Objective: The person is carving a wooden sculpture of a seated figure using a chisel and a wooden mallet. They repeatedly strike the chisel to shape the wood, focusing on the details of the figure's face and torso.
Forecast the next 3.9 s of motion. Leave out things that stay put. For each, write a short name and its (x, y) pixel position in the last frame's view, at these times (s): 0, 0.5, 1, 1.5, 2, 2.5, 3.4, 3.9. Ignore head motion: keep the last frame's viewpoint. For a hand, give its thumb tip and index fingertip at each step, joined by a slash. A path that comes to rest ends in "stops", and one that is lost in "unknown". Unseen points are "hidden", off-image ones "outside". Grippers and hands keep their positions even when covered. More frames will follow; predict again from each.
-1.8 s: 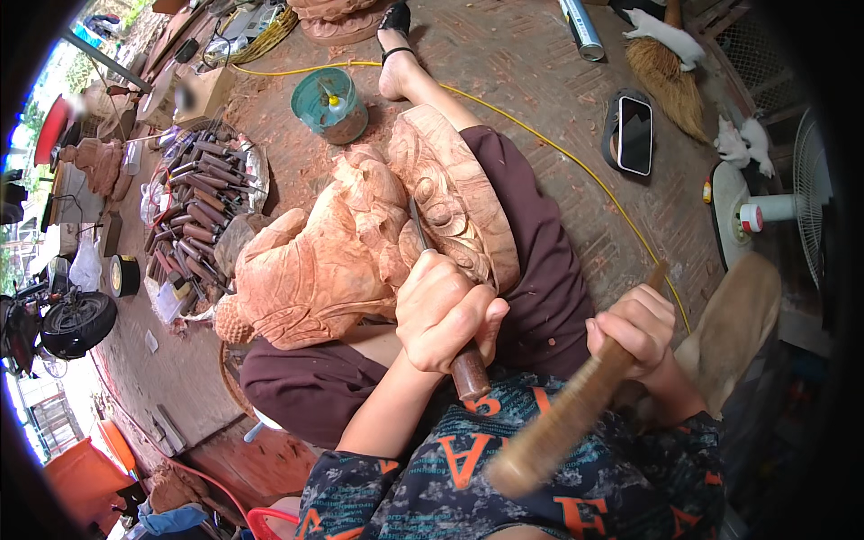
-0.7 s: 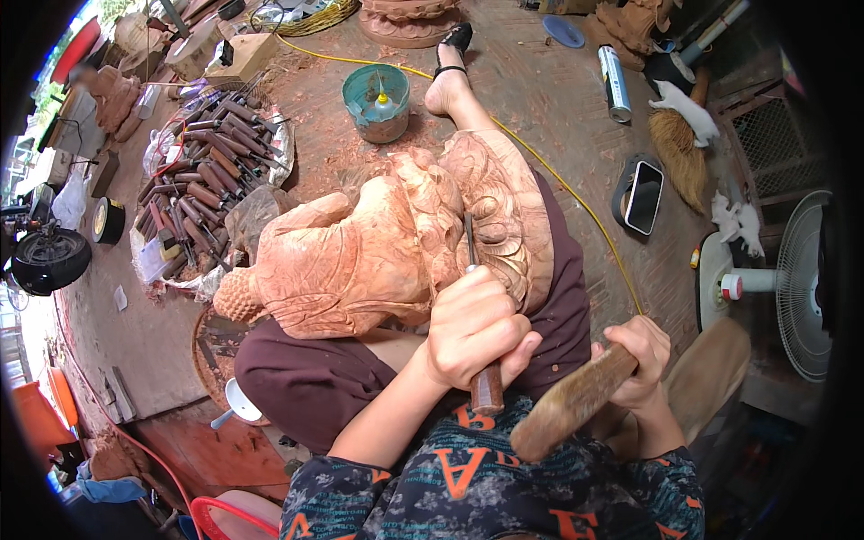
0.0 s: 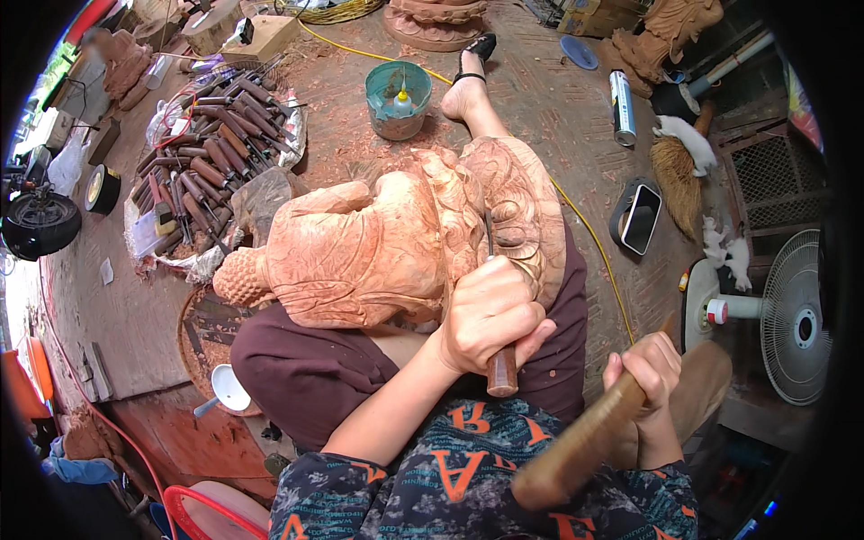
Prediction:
wooden mallet: (598, 425) (735, 298) (711, 283) (700, 287) (698, 286) (708, 253) (677, 267) (579, 408)
chisel with reddish-brown handle: (495, 304) (610, 199) (579, 158) (585, 183) (579, 174) (575, 163) (560, 293) (504, 319)
left hand: (555, 322)/(531, 323) (707, 230)/(687, 164) (670, 142)/(638, 109) (666, 194)/(662, 139) (657, 171)/(641, 121) (643, 147)/(627, 106) (618, 274)/(603, 245) (567, 345)/(544, 334)
right hand: (608, 359)/(624, 352) (671, 325)/(704, 284) (650, 321)/(678, 271) (641, 325)/(669, 275) (636, 327)/(661, 279) (669, 285)/(697, 209) (624, 320)/(654, 264) (590, 365)/(599, 352)

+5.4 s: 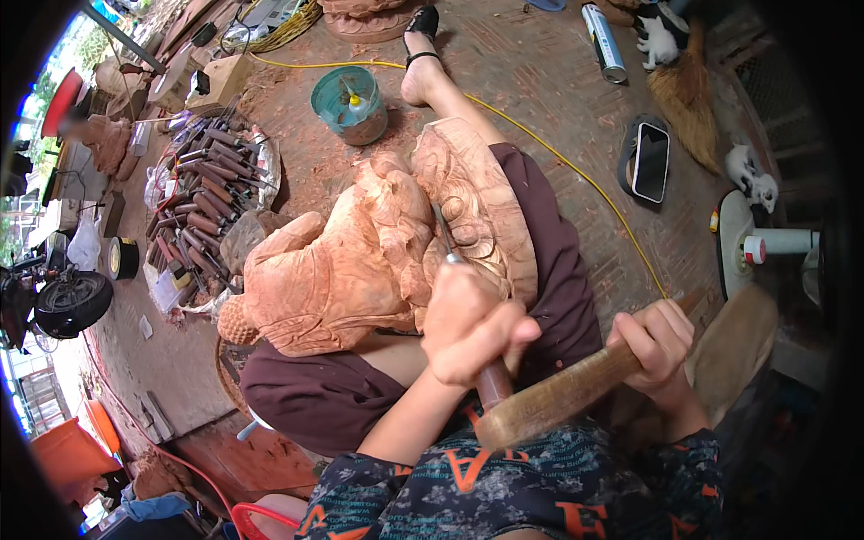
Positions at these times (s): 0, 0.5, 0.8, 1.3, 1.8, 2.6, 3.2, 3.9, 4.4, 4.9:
wooden mallet: (581, 385) (607, 417) (606, 407) (613, 411) (632, 412) (590, 394) (567, 366) (574, 386) (555, 378) (537, 321)
chisel with reddish-brown handle: (468, 308) (471, 319) (474, 314) (472, 315) (478, 302) (468, 320) (475, 293) (453, 332) (422, 329) (366, 417)
left hand: (548, 325)/(522, 313) (560, 340)/(526, 313) (552, 313)/(524, 304) (544, 307)/(519, 307) (547, 284)/(525, 293) (550, 334)/(517, 318) (549, 280)/(524, 283) (484, 387)/(444, 317) (436, 263)/(433, 250) unknown
right hand: (615, 332)/(623, 323) (602, 340)/(617, 335) (603, 336)/(617, 333) (605, 341)/(627, 331) (610, 341)/(633, 326) (583, 335)/(605, 319) (600, 326)/(611, 320) (565, 364)/(586, 325) (564, 362)/(574, 329) (555, 343)/(569, 307)

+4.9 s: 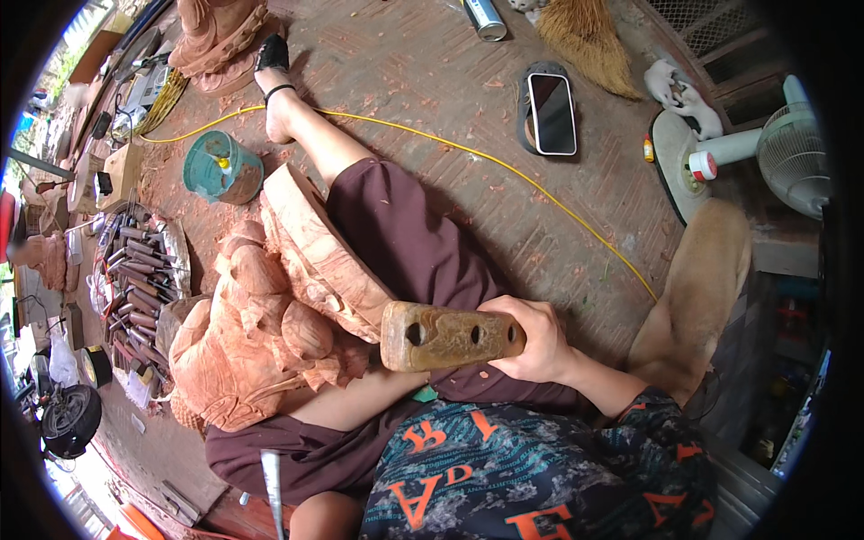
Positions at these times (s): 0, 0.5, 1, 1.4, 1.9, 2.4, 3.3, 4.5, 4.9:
wooden mallet: (452, 336) (479, 310) (553, 403) (551, 421) (551, 414) (534, 411) (545, 411) (533, 408) (539, 405)
chisel with reddish-brown handle: (273, 486) (335, 448) (372, 388) (388, 372) (375, 382) (373, 377) (401, 366) (379, 379) (380, 369)
right hand: (482, 351)/(482, 313) (490, 341)/(491, 304) (521, 349)/(528, 335) (553, 329)/(551, 355) (545, 327)/(551, 338) (546, 335)/(542, 347) (539, 334)/(550, 341) (529, 335)/(541, 343) (527, 339)/(535, 335)

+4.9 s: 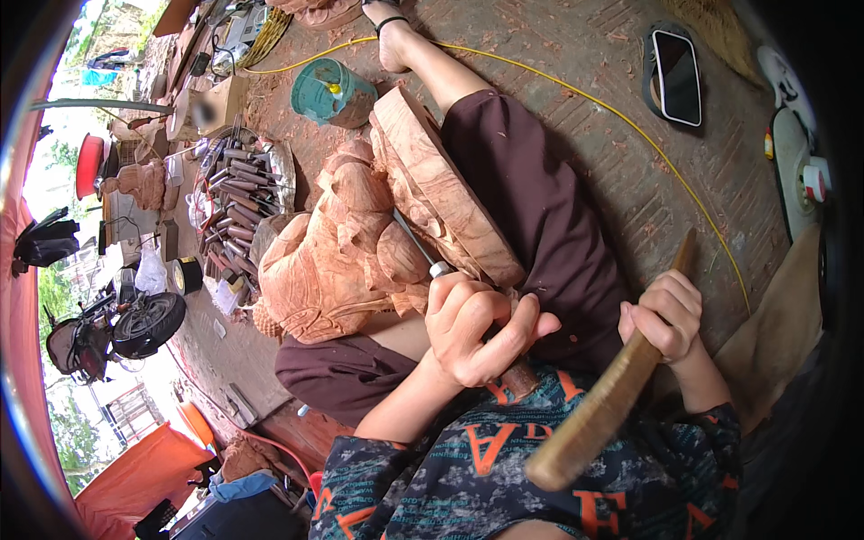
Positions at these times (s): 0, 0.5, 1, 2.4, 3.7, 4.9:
wooden mallet: (614, 385) (590, 93) (343, 145) (336, 86) (489, 118) (623, 243)
chisel with reddish-brown handle: (468, 304) (254, 264) (244, 284) (301, 351) (268, 311) (497, 298)
left hand: (557, 312)/(537, 299) (125, 358)/(146, 268) (245, 272)/(250, 189) (269, 363)/(269, 314) (285, 306)/(281, 298) (552, 371)/(560, 364)
right hand: (622, 310)/(631, 306) (616, 198)/(625, 97) (537, 169)/(449, 34) (399, 108)/(376, 59) (416, 92)/(419, 94) (635, 299)/(651, 238)

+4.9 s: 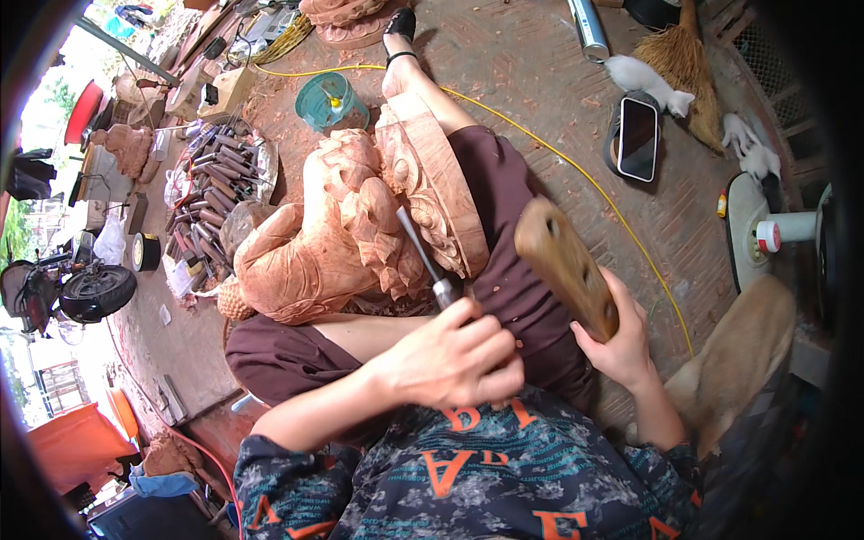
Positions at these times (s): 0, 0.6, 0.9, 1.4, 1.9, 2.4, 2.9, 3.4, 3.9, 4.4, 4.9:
wooden mallet: (570, 270) (594, 334) (593, 349) (520, 371) (518, 353) (515, 346) (590, 305) (568, 386) (574, 384) (589, 367) (579, 378)
chisel with reddish-brown handle: (450, 300) (443, 285) (438, 296) (290, 267) (301, 244) (385, 91) (449, 314) (435, 303) (428, 306) (443, 292) (445, 300)
left hand: (495, 375)/(504, 366) (482, 319)/(489, 303) (478, 320)/(504, 304) (273, 234)/(329, 164) (343, 192)/(375, 191) (434, 59)/(434, 90) (513, 341)/(497, 323) (485, 345)/(465, 336) (482, 348)/(465, 335) (495, 332)/(484, 318) (510, 332)/(495, 316)
right hand: (577, 323)/(595, 265) (606, 290)/(593, 305) (606, 296)/(606, 306) (537, 357)/(538, 326) (536, 347)/(541, 313) (535, 341)/(538, 311) (554, 335)/(578, 296) (559, 338)/(570, 342) (564, 339)/(563, 363) (598, 305)/(587, 329) (584, 320)/(581, 343)

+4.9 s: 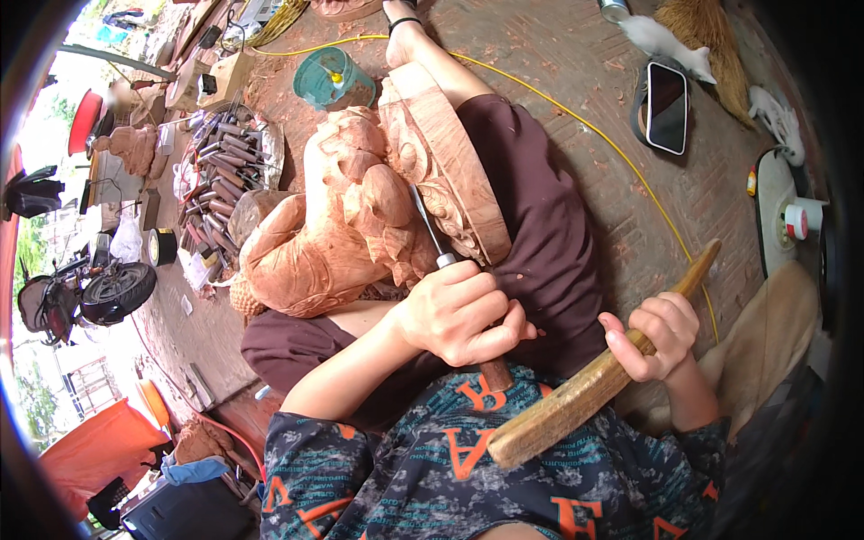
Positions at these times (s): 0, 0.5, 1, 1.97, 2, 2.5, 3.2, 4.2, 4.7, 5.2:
wooden mallet: (603, 374) (613, 349) (618, 336) (541, 338) (540, 337) (543, 345) (591, 351) (612, 355) (618, 331) (616, 293)
chisel with reddish-brown handle: (462, 290) (468, 279) (460, 276) (221, 148) (221, 148) hidden hidden hidden hidden hidden
chisel with dark brown handle: hidden hidden hidden hidden hidden (243, 146) (166, 128) (465, 265) (461, 263) (467, 284)
left hand: (533, 324)/(517, 308) (544, 303)/(525, 288) (508, 307)/(500, 294) (224, 140)/(214, 128) (230, 149)/(224, 137) (251, 153)/(241, 156) (166, 120)/(194, 94) (533, 294)/(508, 284) (535, 299)/(517, 285) (517, 276)/(501, 264)
right hand: (611, 309)/(607, 339) (635, 284)/(628, 313) (644, 276)/(638, 287) (545, 318)/(531, 308) (546, 318)/(532, 309) (558, 316)/(541, 312) (561, 304)/(590, 276) (612, 286)/(613, 296) (630, 267)/(630, 284) (607, 265)/(599, 278)

